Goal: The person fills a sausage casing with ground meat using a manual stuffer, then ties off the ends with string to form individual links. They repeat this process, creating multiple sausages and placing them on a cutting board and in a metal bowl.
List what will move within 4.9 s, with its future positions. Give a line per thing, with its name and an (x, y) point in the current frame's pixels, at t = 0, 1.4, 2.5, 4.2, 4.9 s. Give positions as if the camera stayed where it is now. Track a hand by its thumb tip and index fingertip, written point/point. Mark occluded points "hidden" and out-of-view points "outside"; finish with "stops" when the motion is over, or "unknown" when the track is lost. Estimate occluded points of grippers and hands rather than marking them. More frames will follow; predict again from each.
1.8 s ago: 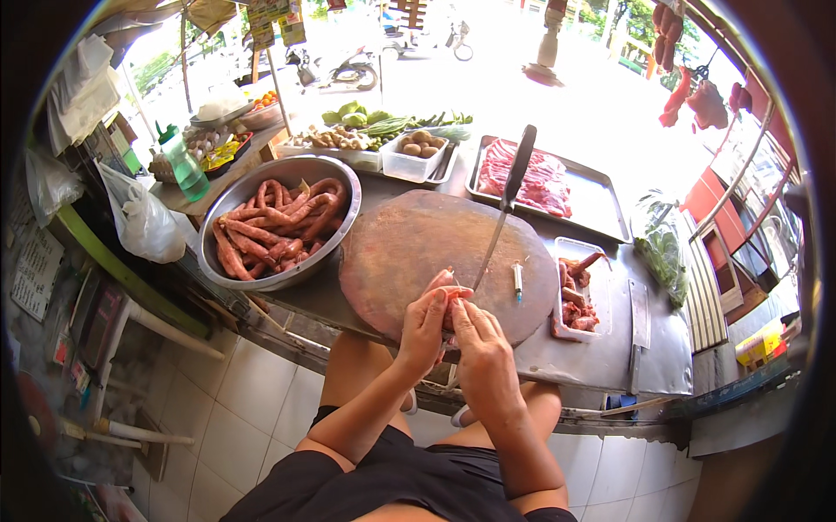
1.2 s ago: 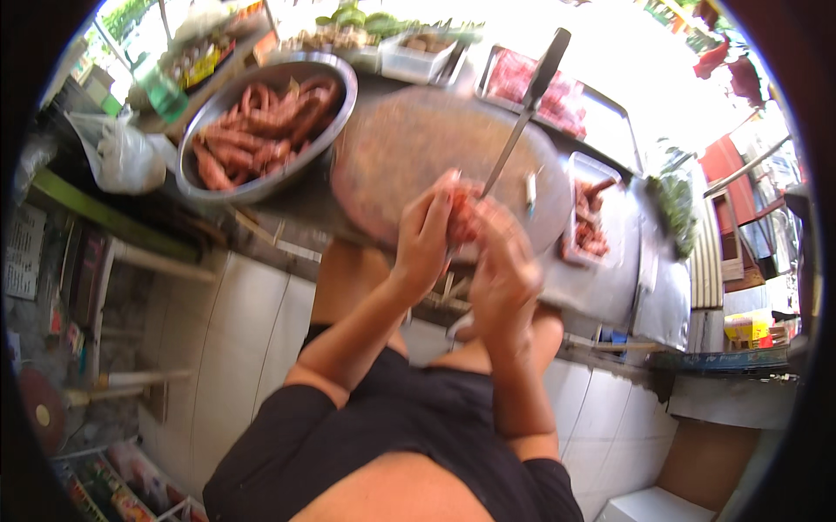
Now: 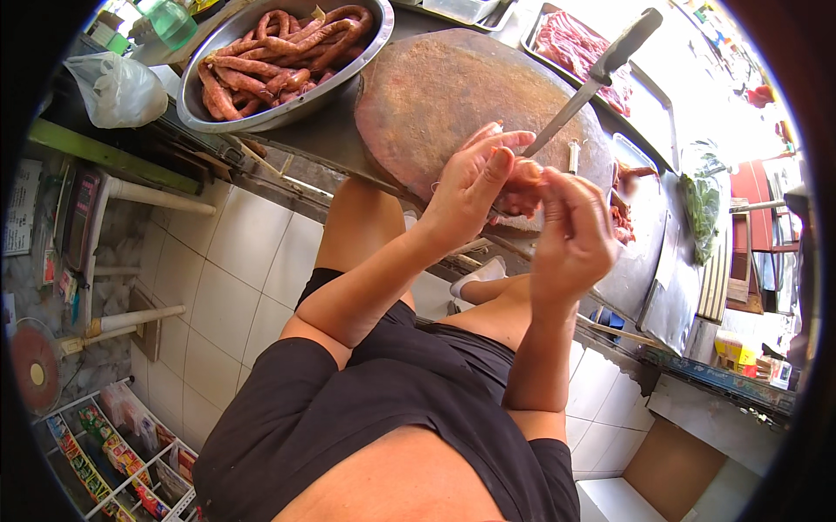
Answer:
metal sausage stuffing funnel: (517, 196) (500, 179) (506, 177) (492, 179) (496, 184)
left hand: (508, 152)/(524, 133) (511, 167)/(514, 151) (507, 172)/(512, 166) (487, 144)/(501, 141) (472, 133)/(502, 136)
right hand: (548, 182)/(549, 171) (536, 181)/(537, 168) (526, 190)/(524, 173) (550, 168)/(541, 155) (548, 167)/(541, 158)

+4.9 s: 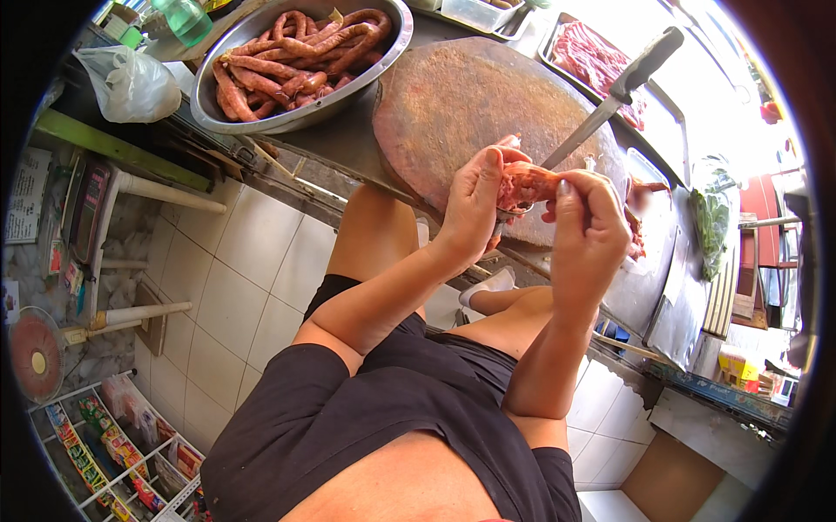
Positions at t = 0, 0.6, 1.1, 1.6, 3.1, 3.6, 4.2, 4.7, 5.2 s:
metal sausage stuffing funnel: (515, 198) (524, 217) (520, 226) (515, 225) (508, 231) (503, 232) (486, 208) (490, 199) (493, 211)
partly filled sausage casing: (507, 145) (493, 158) (492, 159) (496, 158) (503, 158) (506, 159) stops
thin strip of meat: (541, 177) (540, 184) (540, 176) (533, 185) (547, 192) (544, 191) (663, 193) hidden hidden
left hand: (493, 147)/(522, 150) (547, 193)/(550, 199) (538, 181)/(545, 212) (530, 186)/(545, 189) (532, 195)/(531, 222) (529, 208)/(528, 224) (500, 167)/(521, 187) (493, 156)/(525, 167) (499, 165)/(525, 178)
right hand: (567, 185)/(561, 175) (556, 207)/(542, 180) (553, 192)/(550, 182) (554, 195)/(543, 184) (573, 189)/(576, 176) (572, 187)/(576, 174) (688, 195)/(690, 186) (619, 196)/(618, 183) (514, 203)/(507, 183)

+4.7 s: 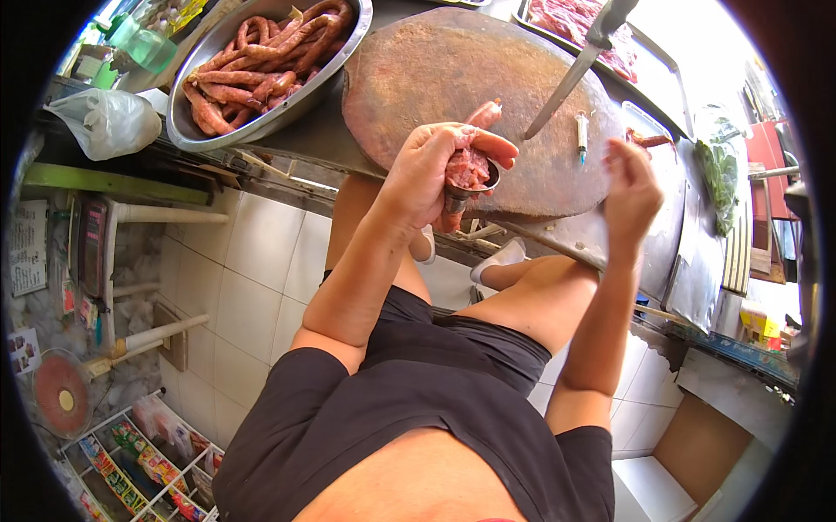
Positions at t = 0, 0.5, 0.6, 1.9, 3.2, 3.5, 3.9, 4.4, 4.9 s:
metal sausage stuffing funnel: (470, 175) (474, 188) (479, 190) (472, 190) (514, 174) (515, 169) (529, 157) (500, 155) (461, 165)
partly filled sausage casing: (482, 119) (484, 123) (483, 121) (489, 122) (463, 140) (452, 137) (460, 128) (494, 110) (497, 118)
left hand: (465, 128)/(505, 134) (474, 137)/(506, 146) (476, 139)/(511, 143) (472, 142)/(511, 152) (507, 189)/(500, 102) (515, 218)/(492, 104) (513, 217)/(491, 116) (472, 202)/(494, 116) (433, 203)/(476, 102)
right hand: (617, 154)/(614, 140) (496, 175)/(484, 155) (500, 183)/(487, 165) (509, 201)/(489, 171) (498, 199)/(535, 143) (499, 191)/(542, 136) (510, 187)/(553, 129) (497, 183)/(537, 133) (469, 202)/(518, 145)

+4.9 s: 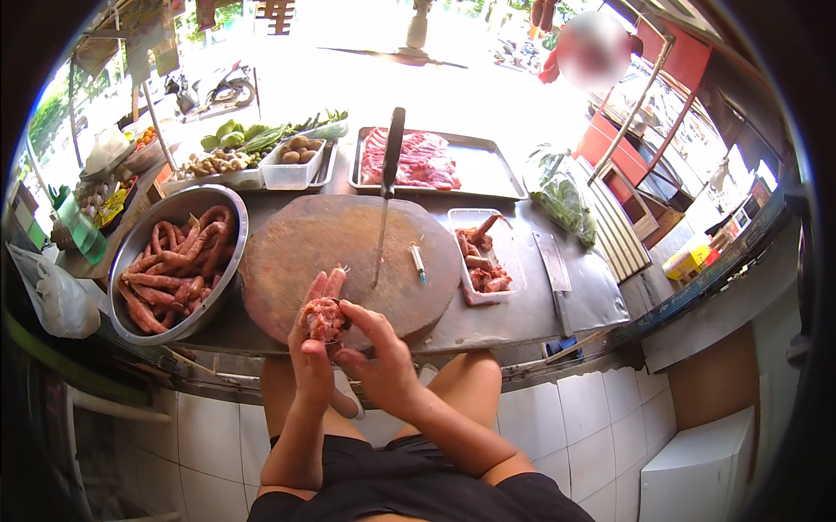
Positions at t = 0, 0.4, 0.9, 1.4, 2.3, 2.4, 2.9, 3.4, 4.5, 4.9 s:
metal sausage stuffing funnel: (324, 322) (360, 337) (372, 331) (378, 337) (359, 347) (358, 348) (355, 341) (354, 349) (382, 363) (385, 362)
partly filled sausage casing: (333, 284) (313, 310) (318, 309) (310, 317) (318, 306) (322, 304) (319, 303) (317, 302) (302, 329) (296, 335)
left hand: (307, 348)/(324, 277) (352, 345)/(361, 296) (360, 330)/(362, 291) (354, 347)/(367, 292) (332, 342)/(341, 286) (327, 335)/(343, 289) (302, 336)/(328, 281) (321, 339)/(336, 282) (375, 378)/(351, 294) (360, 372)/(358, 294)
right hand: (341, 345)/(354, 296) (367, 334)/(363, 326) (360, 346)/(360, 338) (377, 339)/(376, 335) (346, 338)/(366, 337) (341, 344)/(351, 334) (355, 337)/(359, 336) (360, 334)/(367, 336) (403, 369)/(393, 354) (386, 356)/(379, 353)

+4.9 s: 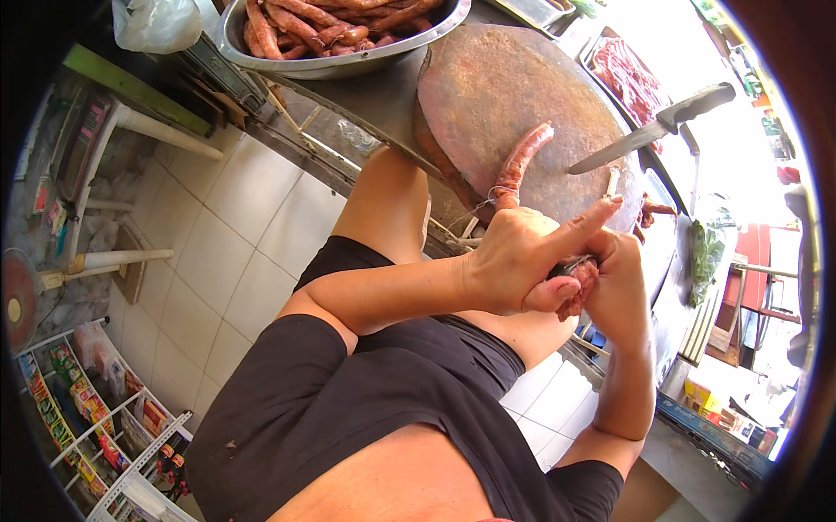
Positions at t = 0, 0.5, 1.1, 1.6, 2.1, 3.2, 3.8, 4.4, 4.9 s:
metal sausage stuffing funnel: (575, 275) (566, 268) (569, 258) (569, 254) (563, 229) (563, 234) (557, 249) (529, 220) (375, 102)
partly filled sausage casing: (515, 170) (512, 168) (519, 164) (522, 160) (537, 154) (542, 149) (547, 153) (519, 155) (499, 157)
left hand: (578, 282)/(611, 191) (572, 272)/(602, 173) (564, 257)/(593, 162) (568, 253)/(597, 163) (557, 213)/(578, 134) (544, 192)/(560, 130) (549, 222)/(581, 147) (480, 180)/(540, 103) (314, 72)/(418, 31)
right hand: (563, 262)/(558, 252) (568, 251)/(560, 242) (561, 258)/(563, 245) (579, 251)/(570, 238) (546, 212)/(550, 208) (559, 197)/(565, 192) (569, 249)/(554, 228) (550, 213)/(555, 204) (724, 248)/(721, 230)

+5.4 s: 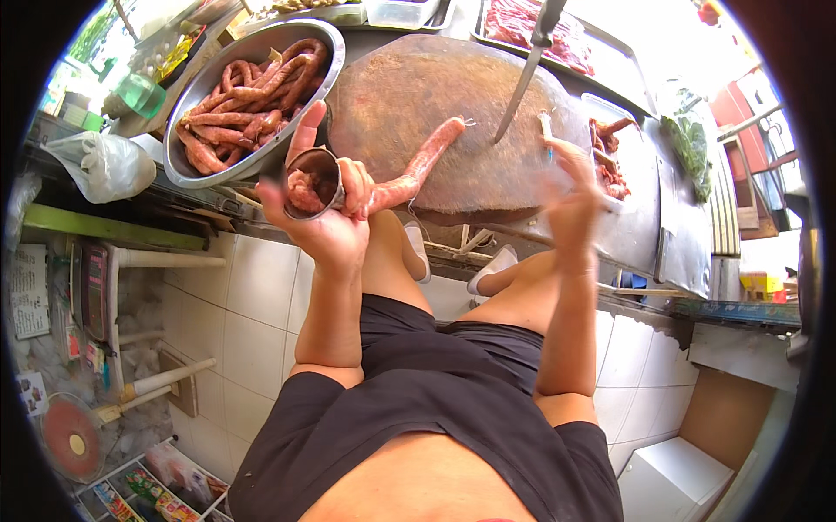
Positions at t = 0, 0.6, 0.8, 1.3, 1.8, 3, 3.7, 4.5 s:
metal sausage stuffing funnel: (315, 181) (230, 260) (189, 267) (199, 217) (242, 206) (394, 207) (409, 206) (411, 219)
partly filled sausage casing: (411, 177) (366, 221) (352, 227) (381, 235) (363, 152) (366, 160) (390, 133) (389, 132)
left hand: (239, 189)/(329, 105) (168, 259)/(243, 133) (135, 274)/(189, 151) (152, 219)/(224, 123) (180, 253)/(215, 128) (324, 234)/(346, 112) (358, 223)/(371, 116) (359, 238)/(372, 117)
right hand: (544, 182)/(548, 148) (384, 208)/(392, 201) (384, 220)/(394, 208) (459, 276)/(447, 249) (429, 121)/(437, 105) (390, 194)/(403, 190) (404, 206)/(406, 181) (400, 204)/(407, 187)

